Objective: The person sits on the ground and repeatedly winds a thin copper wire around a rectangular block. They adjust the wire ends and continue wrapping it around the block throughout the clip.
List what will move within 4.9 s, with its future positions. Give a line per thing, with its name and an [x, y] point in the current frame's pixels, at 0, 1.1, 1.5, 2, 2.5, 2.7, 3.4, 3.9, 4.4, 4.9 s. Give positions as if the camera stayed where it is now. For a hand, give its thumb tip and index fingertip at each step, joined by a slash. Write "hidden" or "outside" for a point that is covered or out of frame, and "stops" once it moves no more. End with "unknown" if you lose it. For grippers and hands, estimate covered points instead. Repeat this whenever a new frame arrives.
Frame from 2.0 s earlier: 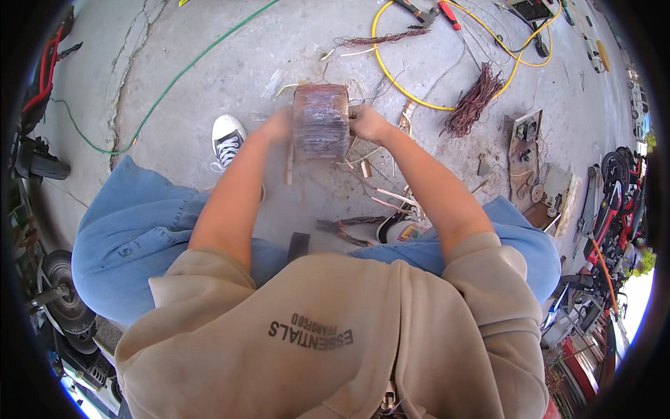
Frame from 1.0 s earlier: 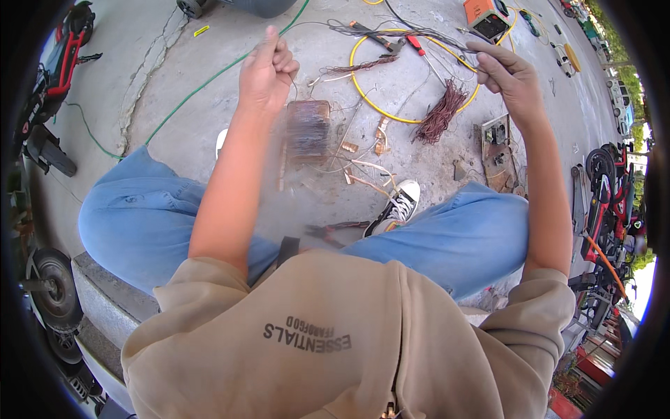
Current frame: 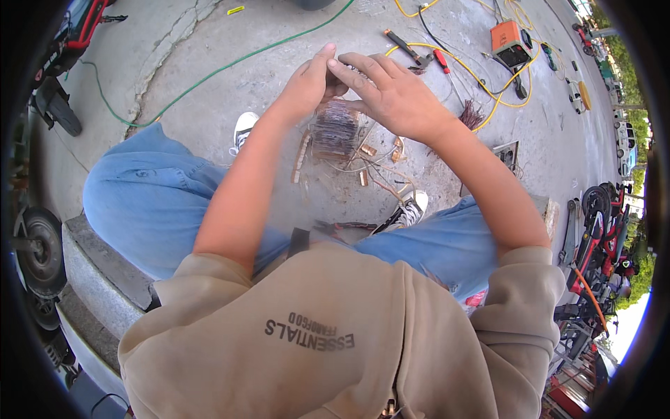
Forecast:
bunch of thin copper wire strands: [333, 81] [350, 83] [361, 136] [354, 134] [403, 112] [409, 108] [562, 72] [319, 70] [292, 61] [318, 38]
left hand: [327, 39]/[337, 78] [340, 89]/[335, 87] [293, 129]/[290, 129] [305, 139]/[311, 134] [325, 77]/[325, 75] [379, 110]/[382, 97] [431, 59]/[425, 55] [272, 6]/[290, 9] outside [314, 46]/[311, 41]
right hand: [351, 93]/[339, 67] [359, 75]/[355, 98] [365, 131]/[363, 133] [338, 142]/[334, 138] [428, 111]/[430, 114] [446, 104]/[448, 103] [583, 110]/[578, 95] [350, 111]/[352, 97] [286, 91]/[286, 91] [267, 114]/[268, 105]

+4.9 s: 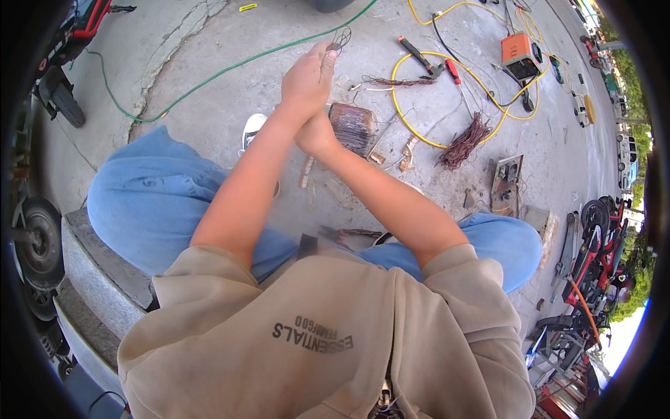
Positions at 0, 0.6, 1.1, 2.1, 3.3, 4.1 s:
bunch of thin copper wire strands: [337, 44] [374, 138] [367, 143] [474, 83] [323, 62] [298, 103]
left hand: [334, 53]/[330, 46] [319, 128]/[313, 132] [320, 137]/[322, 135] [406, 126]/[402, 116] [269, 25]/[287, 20] [273, 37]/[290, 64]
right hand: [281, 118]/[282, 110] [378, 124]/[375, 128] [352, 141]/[348, 139] [538, 90]/[536, 81] [375, 99]/[373, 95] [287, 114]/[299, 120]

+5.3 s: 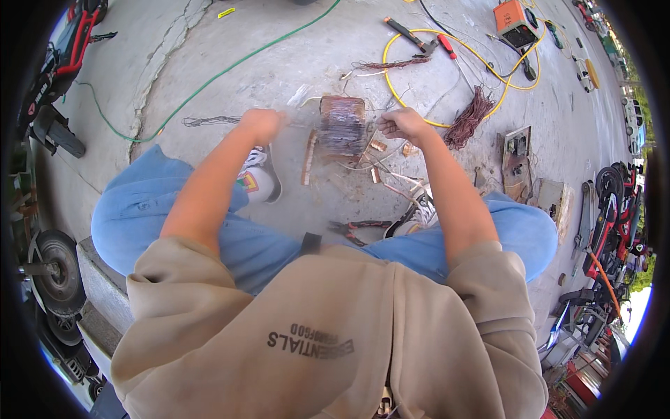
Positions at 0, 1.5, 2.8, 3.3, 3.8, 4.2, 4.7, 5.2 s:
bunch of thin copper wire strands: [225, 119] [359, 128] [439, 44] [430, 45] [416, 47] [262, 105] [282, 131] [312, 33]
left hand: [289, 122]/[279, 122] [309, 120]/[309, 122] [366, 30]/[378, 48] [554, 22]/[551, 55] outside/[274, 8] outside [237, 17]/outside [373, 63]/[376, 105]
right hand: [379, 111]/[376, 119] [367, 126]/[367, 128] [525, 84]/[517, 86] [577, 87]/[571, 85] [497, 104]/[484, 107] [365, 143]/[363, 124] outside [305, 21]/outside

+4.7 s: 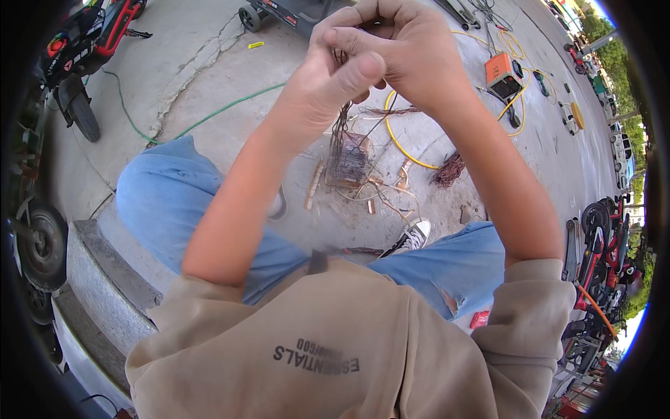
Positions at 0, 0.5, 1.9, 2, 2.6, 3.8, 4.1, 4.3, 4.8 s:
bunch of thin copper wire strands: [341, 113] [368, 64] [364, 133] [365, 130] [366, 112] [357, 131] [352, 126] [358, 115] [334, 132]
left hand: [353, 45]/[386, 38] [396, 82]/[393, 108] [356, 132]/[339, 143] [359, 134]/[340, 145] [351, 90]/[337, 133] [347, 143]/[330, 119] [339, 137]/[325, 115] [349, 105]/[336, 97] [328, 82]/[294, 95]
right hand: [339, 35]/[339, 32] [379, 55]/[373, 4] [367, 143]/[381, 125] [366, 143]/[381, 128] [397, 121]/[411, 111] [376, 140]/[384, 152] [359, 142]/[362, 123] [359, 128]/[364, 108] [344, 131]/[335, 146]

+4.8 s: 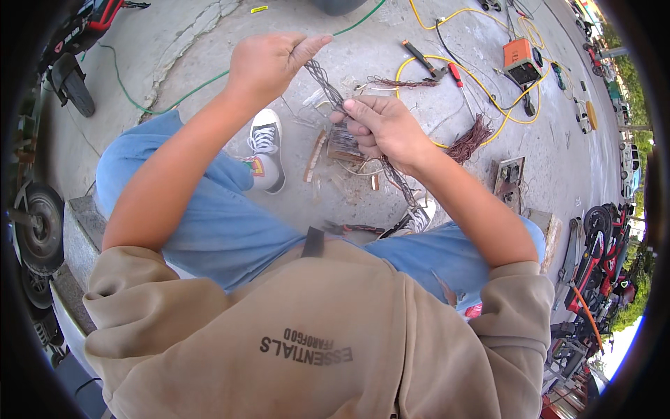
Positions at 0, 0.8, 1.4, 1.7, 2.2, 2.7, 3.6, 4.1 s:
bunch of thin copper wire strands: [337, 102] [305, 122] [377, 67] [395, 99] [364, 88] [311, 123] [319, 139] [318, 131]
left hand: [332, 44]/[293, 59] [346, 24]/[338, 51] [369, 69]/[365, 80] [383, 100]/[368, 113] [345, 91]/[342, 87] [317, 128]/[306, 123] [313, 145]/[310, 143] [318, 140]/[317, 142]
right hand: [349, 100]/[338, 117] [318, 106]/[328, 72] [388, 54]/[389, 43] [416, 108]/[407, 82] [392, 92]/[385, 104] [382, 134]/[381, 140] [354, 139]/[350, 141] [351, 143]/[349, 144]

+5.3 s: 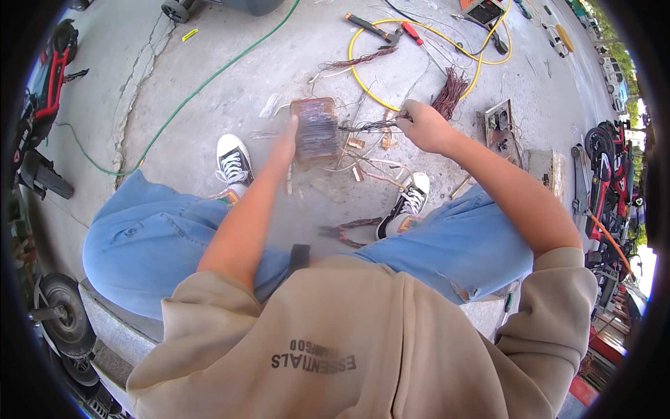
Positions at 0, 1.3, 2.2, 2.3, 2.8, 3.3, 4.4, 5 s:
bunch of thin copper wire strands: [372, 126] [338, 117] [325, 128] [316, 132] [294, 117] [275, 141] [361, 111] [343, 108]
left hand: [292, 118]/[294, 123] [332, 120]/[325, 124] [318, 128]/[309, 134] [313, 127]/[304, 132] [286, 116]/[286, 134] [266, 145]/[269, 155] [275, 123]/[273, 127] [334, 85]/[351, 123]
right hand: [401, 120]/[405, 119] [341, 126]/[345, 101] [335, 138]/[345, 121] [320, 138]/[332, 131] [312, 125]/[314, 107] [339, 94]/[344, 107] [377, 104]/[381, 106] [356, 110]/[352, 86]

